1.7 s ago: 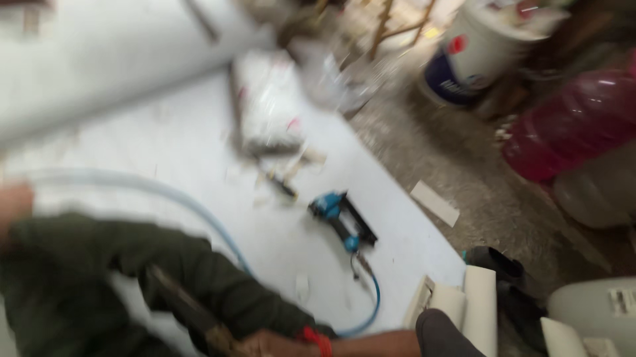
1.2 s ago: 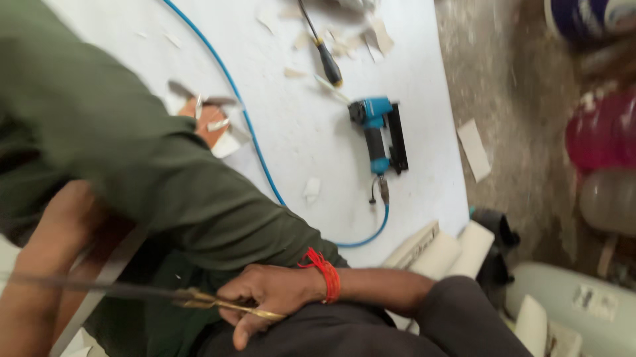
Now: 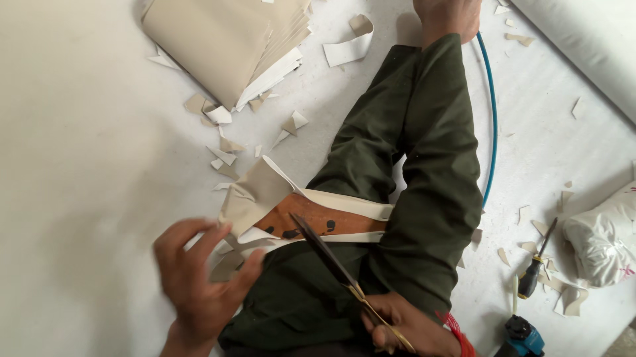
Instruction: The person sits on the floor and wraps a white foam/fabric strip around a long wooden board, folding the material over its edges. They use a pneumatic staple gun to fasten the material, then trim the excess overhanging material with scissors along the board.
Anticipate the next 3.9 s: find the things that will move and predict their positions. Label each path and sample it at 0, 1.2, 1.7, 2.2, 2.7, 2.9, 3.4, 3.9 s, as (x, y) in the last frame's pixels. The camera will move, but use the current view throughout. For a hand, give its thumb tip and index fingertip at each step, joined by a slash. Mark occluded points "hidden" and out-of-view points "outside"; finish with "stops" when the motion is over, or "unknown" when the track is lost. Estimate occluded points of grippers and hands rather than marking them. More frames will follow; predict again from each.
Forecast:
large scissors with brass handles: (350, 283) (311, 275) (313, 277) (306, 275) (304, 273) (305, 269) (308, 262) hidden
left hand: (258, 246)/(223, 226) (250, 233)/(250, 225) (240, 231)/(234, 223) (237, 232)/(229, 226) (236, 231)/(229, 228) (236, 232)/(229, 227) (230, 229)/(225, 225) (209, 216)/(203, 201)
right hand: (382, 333)/(380, 334) (332, 320)/(348, 324) (347, 321)/(348, 324) (327, 323)/(340, 324) (333, 318)/(338, 326) (336, 313)/(337, 319) (329, 302)/(344, 306) outside

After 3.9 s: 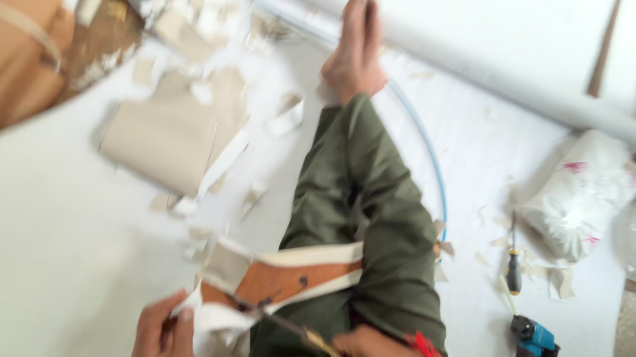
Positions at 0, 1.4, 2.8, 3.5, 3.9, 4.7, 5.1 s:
large scissors with brass handles: hidden (306, 314) (300, 295) (306, 292) (305, 293) (331, 335) (338, 334)
left hand: (189, 308)/(181, 294) (234, 280)/(241, 263) (243, 267)/(234, 263) (240, 266)/(231, 261) (241, 268)/(232, 262) (214, 301)/(196, 283) (170, 307)/(155, 295)
right hand: (342, 60)/(352, 25) outside/(354, 344) (326, 334)/(346, 313) (334, 335)/(353, 308) (336, 341)/(356, 311) outside outside

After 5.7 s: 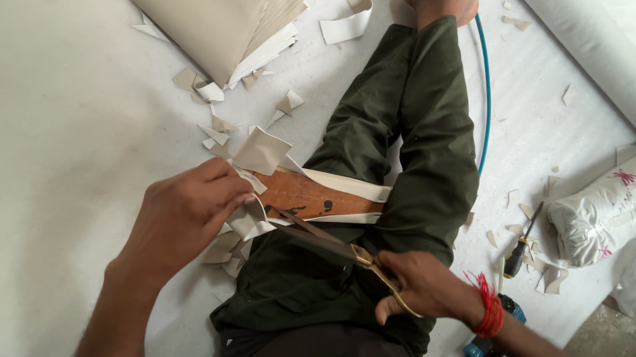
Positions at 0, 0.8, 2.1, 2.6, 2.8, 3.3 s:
large scissors with brass handles: (346, 250) (339, 226) (340, 195) (336, 190) (335, 190) (331, 175)
wooden board wrapped in cream fabric: (318, 199) (316, 197) (307, 192) (307, 195) (305, 195) (308, 200)
left hand: (247, 200)/(247, 192) (262, 192)/(259, 186) (255, 194)/(253, 195) stops
right hand: (375, 324)/(386, 275) (369, 280)/(387, 241) (378, 226)/(395, 199) (381, 197)/(388, 183) (378, 201)/(388, 178) (380, 174)/(387, 159)

